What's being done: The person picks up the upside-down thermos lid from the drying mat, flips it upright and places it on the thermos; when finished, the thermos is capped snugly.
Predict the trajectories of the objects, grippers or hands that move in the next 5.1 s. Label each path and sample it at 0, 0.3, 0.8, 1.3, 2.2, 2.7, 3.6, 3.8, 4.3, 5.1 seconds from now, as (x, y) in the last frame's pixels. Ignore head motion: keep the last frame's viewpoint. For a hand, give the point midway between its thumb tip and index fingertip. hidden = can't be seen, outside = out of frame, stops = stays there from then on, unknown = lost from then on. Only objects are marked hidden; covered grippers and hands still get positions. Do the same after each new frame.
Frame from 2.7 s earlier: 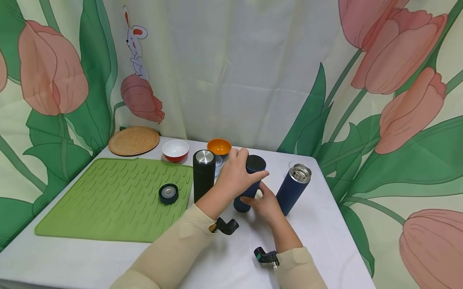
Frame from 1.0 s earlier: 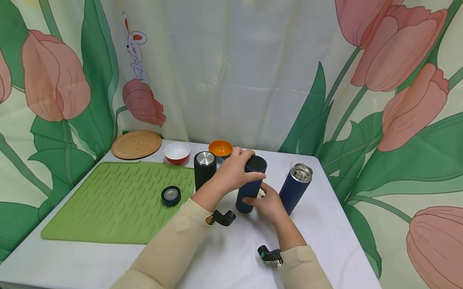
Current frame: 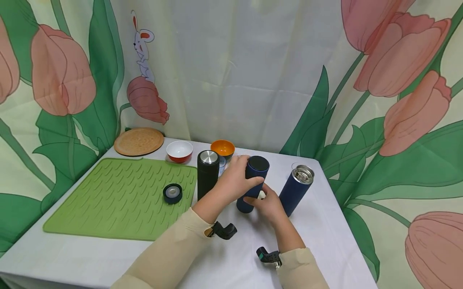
navy thermos lid with silver top: (172, 193) (172, 193) (172, 193) (173, 193) (179, 193) (201, 203) (232, 216) stops
left hand: (259, 167) (246, 190) (184, 181) (171, 195) (179, 194) (203, 206) (233, 222) (235, 221) (233, 212) (236, 216)
right hand: (251, 190) (251, 192) (259, 209) (259, 209) (256, 211) (252, 207) (236, 218) stops

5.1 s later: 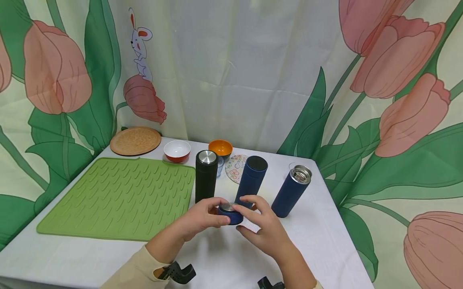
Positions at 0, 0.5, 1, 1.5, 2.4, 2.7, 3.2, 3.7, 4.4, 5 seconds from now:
navy thermos lid with silver top: (230, 214) (234, 213) (235, 216) (238, 218) (304, 186) (305, 174) (303, 171) stops
left hand: (235, 216) (239, 216) (241, 219) (246, 222) (311, 187) (311, 176) (309, 172) (307, 172) (308, 171) (312, 168)
right hand: (238, 218) (239, 217) (267, 199) (299, 188) (299, 196) (297, 196) (295, 195) stops

